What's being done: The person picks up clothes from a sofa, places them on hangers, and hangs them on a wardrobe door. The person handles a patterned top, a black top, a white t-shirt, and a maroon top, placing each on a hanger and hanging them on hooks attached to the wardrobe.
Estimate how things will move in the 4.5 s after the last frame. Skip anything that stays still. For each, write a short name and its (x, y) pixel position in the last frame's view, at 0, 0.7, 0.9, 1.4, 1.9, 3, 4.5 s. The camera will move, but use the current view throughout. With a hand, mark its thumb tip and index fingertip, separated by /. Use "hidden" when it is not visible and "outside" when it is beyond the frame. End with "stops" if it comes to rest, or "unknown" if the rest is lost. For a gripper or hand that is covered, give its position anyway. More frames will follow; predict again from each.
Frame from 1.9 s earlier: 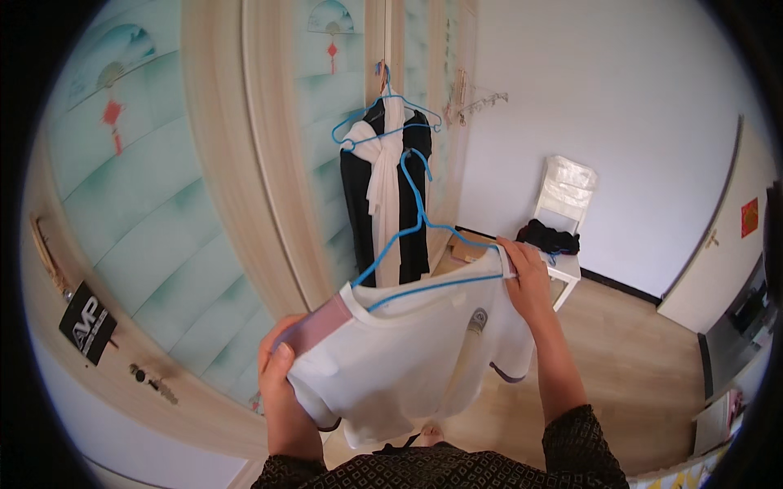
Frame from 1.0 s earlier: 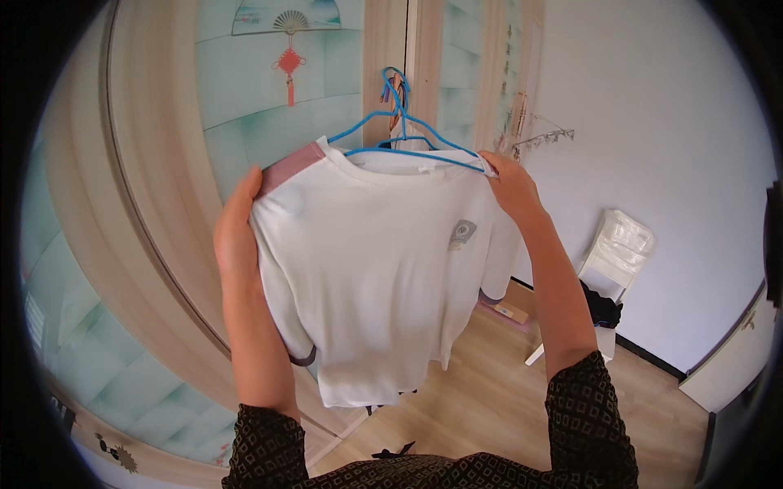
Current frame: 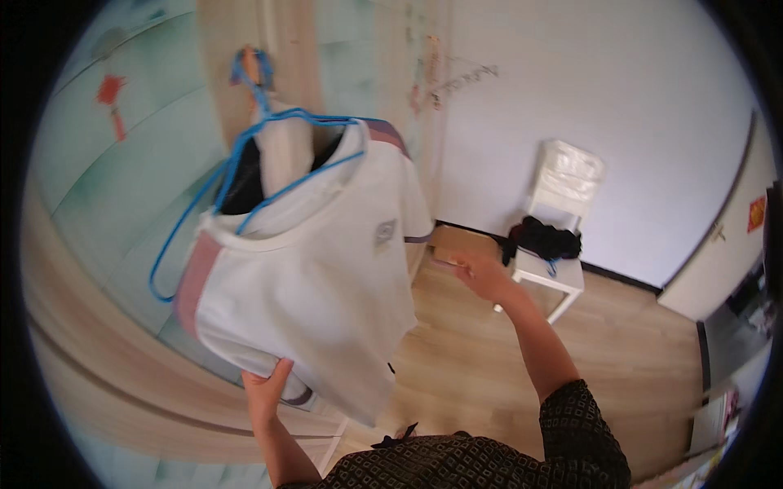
white t-shirt on blue hanger: (316, 281) (290, 292) (325, 291) (359, 298) stops
black top on blue hanger: (544, 238) (544, 238) (544, 238) (544, 238) (544, 238) (548, 238) (560, 110)
maroon top on blue hanger: hidden (520, 230) (520, 230) (520, 230) (520, 230) (520, 229) (569, 160)
left hand: (285, 362)/(270, 343) (376, 374)/(380, 376) (429, 374)/(430, 378) (487, 321)/(486, 324) (541, 293)/(538, 298) (534, 293)/(535, 297) (530, 281)/(521, 281)
right hand: (458, 272)/(455, 259) (556, 383)/(554, 381) (564, 381)/(561, 380) (575, 339)/(571, 341) (572, 297)/(571, 301) (557, 274)/(556, 275) (610, 121)/(613, 127)

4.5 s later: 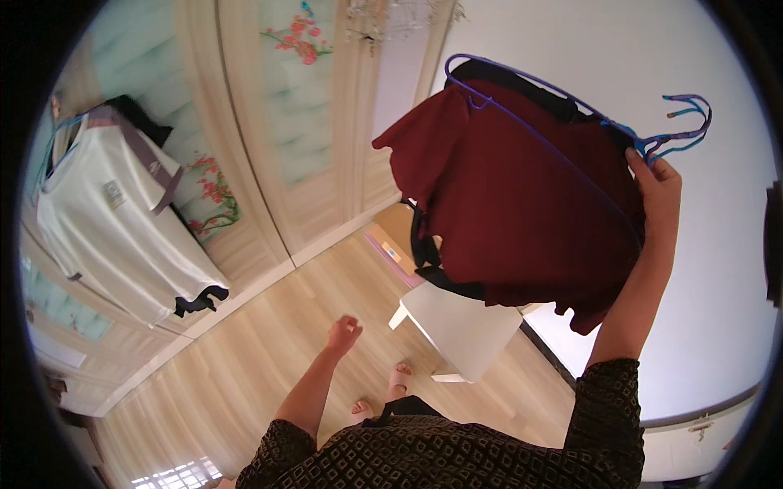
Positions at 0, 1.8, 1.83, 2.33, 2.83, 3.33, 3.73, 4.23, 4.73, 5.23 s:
black top on blue hanger: (520, 86) (264, 452) (255, 454) (156, 449) (110, 426) (89, 413) hidden hidden hidden hidden
maroon top on blue hanger: (520, 196) (288, 426) (280, 428) (187, 434) (128, 430) (112, 425) (83, 410) (70, 382) (50, 342) hidden
purple hanger: (569, 141) (236, 433) (225, 435) outside (106, 445) hidden hidden hidden hidden hidden
left hand: (361, 329)/(354, 320) (193, 419)/(200, 416) (185, 425)/(192, 422) (140, 475)/(146, 461) (98, 431)/(99, 422) unknown
right hand: (627, 150)/(633, 170) (203, 416)/(206, 409) (195, 417)/(198, 410) (117, 427)/(122, 427) unknown

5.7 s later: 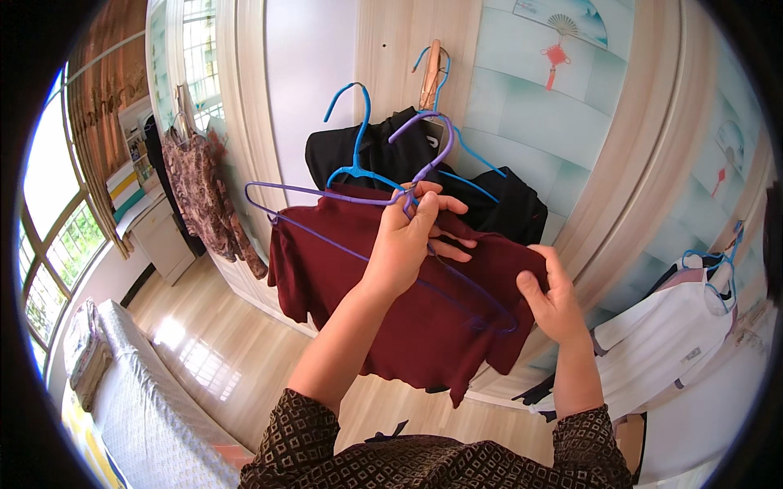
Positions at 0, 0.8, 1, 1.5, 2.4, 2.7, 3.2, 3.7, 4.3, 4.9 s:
maroon top on blue hanger: (404, 293) (435, 243) (438, 242) (421, 238) (421, 238) (421, 238) hidden hidden hidden hidden
purple hanger: (391, 238) (319, 224) (295, 250) (380, 312) outside outside (688, 449) hidden hidden hidden
left hand: (432, 191)/(440, 189) (309, 160)/(337, 148) (286, 193)/(311, 184) (395, 278)/(418, 283) (589, 460)/(591, 454) (610, 471)/(605, 465) (676, 421)/(666, 424) (728, 385)/(723, 391) (762, 310)/(762, 319) (758, 312)/(756, 317)
right hand: (526, 266)/(523, 254) (574, 180)/(561, 181) (563, 189)/(552, 189) (473, 355)/(478, 344) outside outside unknown

